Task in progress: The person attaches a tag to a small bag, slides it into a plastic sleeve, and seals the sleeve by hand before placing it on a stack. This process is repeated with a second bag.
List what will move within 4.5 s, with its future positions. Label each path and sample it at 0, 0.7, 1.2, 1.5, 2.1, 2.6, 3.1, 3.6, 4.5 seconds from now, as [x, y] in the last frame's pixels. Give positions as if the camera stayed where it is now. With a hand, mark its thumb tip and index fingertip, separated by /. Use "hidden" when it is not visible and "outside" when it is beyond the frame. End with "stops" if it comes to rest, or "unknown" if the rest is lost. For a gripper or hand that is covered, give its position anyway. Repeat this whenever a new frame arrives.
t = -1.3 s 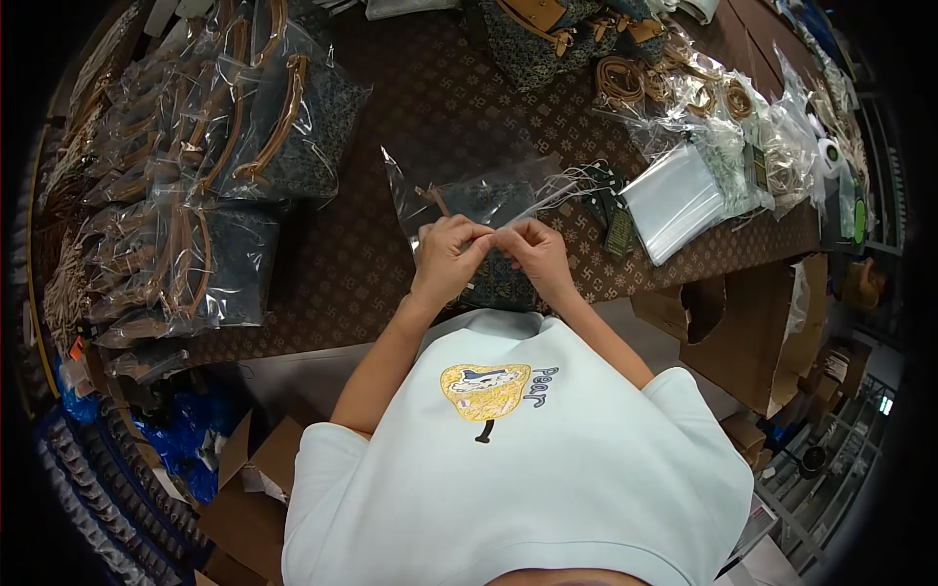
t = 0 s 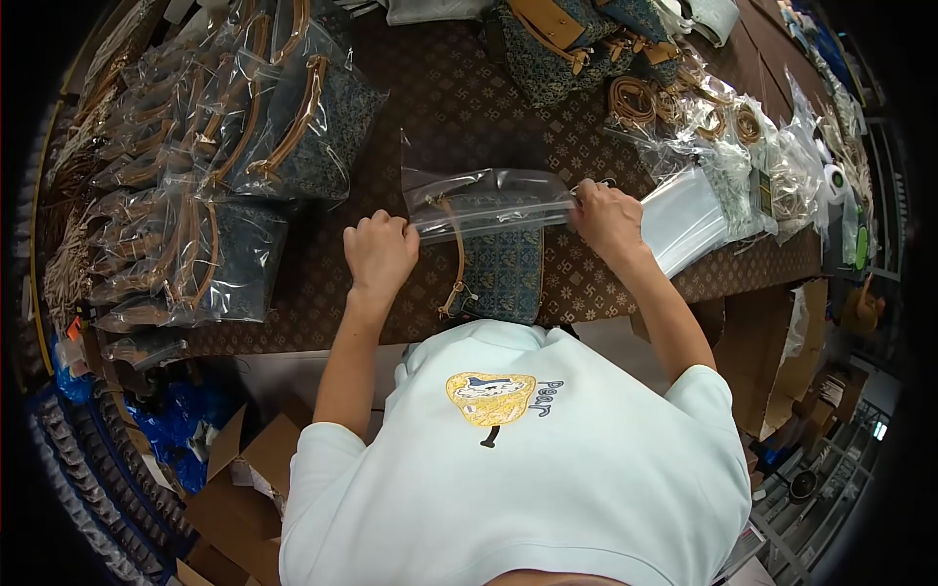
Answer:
clear plastic sleeve: [481, 183] [483, 120] [477, 178] [468, 204] [448, 183] [446, 176] [447, 182] [445, 182] [415, 293]
small blue patterned bag with tan trim: [495, 264] [495, 264] [495, 264] [474, 232] [454, 214] [453, 204] [449, 204] [444, 214] [382, 323]
dark green hang tag: hidden hidden hidden hidden [475, 300] [486, 246] hidden hidden hidden
left hand: [409, 223]/[407, 220] [427, 183]/[432, 185] [433, 261]/[420, 231] [435, 270]/[428, 246] [435, 264]/[414, 234] [481, 271]/[479, 241] [491, 246]/[475, 221] [410, 263]/[392, 245] [323, 318]/[308, 280]
right hand: [577, 196]/[587, 204] [544, 182]/[542, 195] [546, 248]/[543, 246] [539, 263]/[530, 266] [500, 316]/[504, 313] [510, 238]/[506, 234] [535, 246]/[537, 216] [534, 226]/[539, 234] [521, 306]/[527, 298]

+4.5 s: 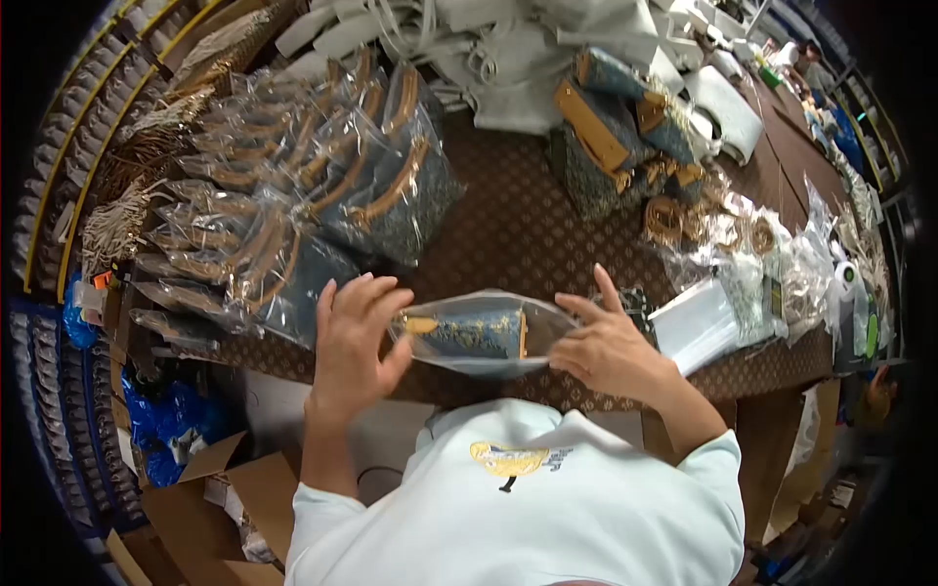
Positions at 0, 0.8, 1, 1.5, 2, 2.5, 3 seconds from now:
clear plastic sleeve: [481, 333] [509, 300] [515, 300] [506, 298] [480, 295] [466, 286] [463, 295]
small blue patterned bag with tan trim: [469, 330] [501, 300] [502, 302] [498, 300] [476, 302] [463, 295] [461, 300]
left hand: [405, 333]/[405, 298] [414, 304]/[413, 306] [428, 301]/[424, 304] [422, 299]/[422, 299] [585, 311]/[584, 295] [560, 297]/[552, 296] [539, 295]/[532, 298]
right hand: [558, 363]/[563, 358] [586, 324]/[587, 316] [606, 311]/[611, 280] [592, 306]/[597, 299] [595, 309]/[599, 302] [600, 298]/[602, 296] [568, 297]/[571, 295]

